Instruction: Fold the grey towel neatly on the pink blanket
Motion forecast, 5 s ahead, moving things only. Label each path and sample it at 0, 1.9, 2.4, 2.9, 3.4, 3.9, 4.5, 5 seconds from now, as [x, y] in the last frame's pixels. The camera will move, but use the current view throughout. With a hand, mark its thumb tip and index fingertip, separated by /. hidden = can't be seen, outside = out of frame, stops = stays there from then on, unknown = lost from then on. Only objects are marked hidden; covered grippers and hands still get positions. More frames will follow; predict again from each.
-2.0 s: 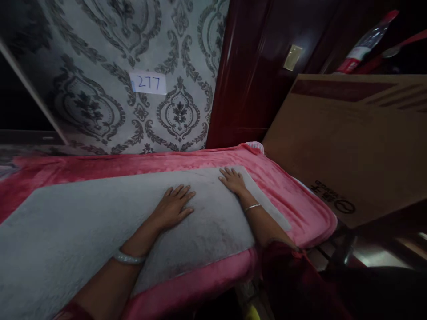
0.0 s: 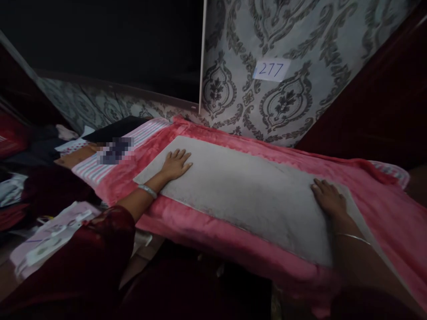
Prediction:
grey towel: [244, 191] [255, 194] [267, 197] [268, 198] [269, 198] [270, 197] [275, 200] [274, 199]
left hand: [190, 164]/[189, 155] [191, 138]/[195, 138] [234, 179]/[243, 177] unknown

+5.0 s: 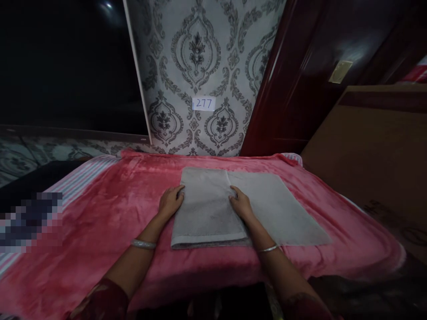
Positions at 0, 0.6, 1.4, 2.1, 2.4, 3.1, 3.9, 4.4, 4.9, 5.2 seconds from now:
grey towel: [240, 206] [239, 208] [240, 206] [242, 207] [242, 207] [242, 207] [243, 206] [196, 199] [186, 215] [184, 215]
left hand: [182, 193]/[183, 186] [186, 195]/[185, 186] [189, 196]/[187, 186] [197, 210]/[198, 193] [193, 205]/[196, 199] [201, 235]/[199, 211] [192, 220]/[188, 211] [144, 202]/[146, 187] [100, 232]/[99, 219] [174, 248]/[177, 228]
right hand: [231, 196]/[230, 186] [228, 181]/[229, 172] [235, 205]/[238, 192] [237, 210]/[235, 200] [208, 196]/[200, 185] [189, 185]/[189, 175] [188, 183]/[185, 185] [167, 144]/[159, 145] [147, 190]/[146, 182] [193, 184]/[190, 177]

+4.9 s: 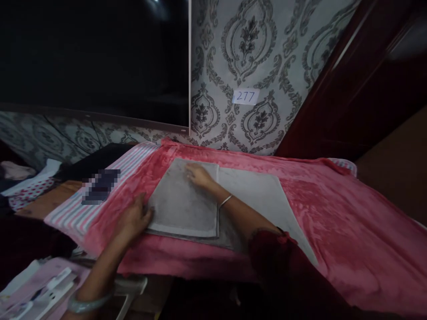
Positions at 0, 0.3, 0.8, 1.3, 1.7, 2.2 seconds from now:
left hand: [153, 204]/[150, 193] [212, 231]/[214, 214] [211, 232]/[220, 217] [214, 230]/[218, 225] [207, 214]/[213, 209] [211, 226]/[216, 207]
right hand: [186, 175]/[185, 168] [226, 175]/[223, 169] [223, 182]/[220, 174] [223, 186]/[219, 179] [213, 178]/[208, 170] [202, 179]/[205, 170]

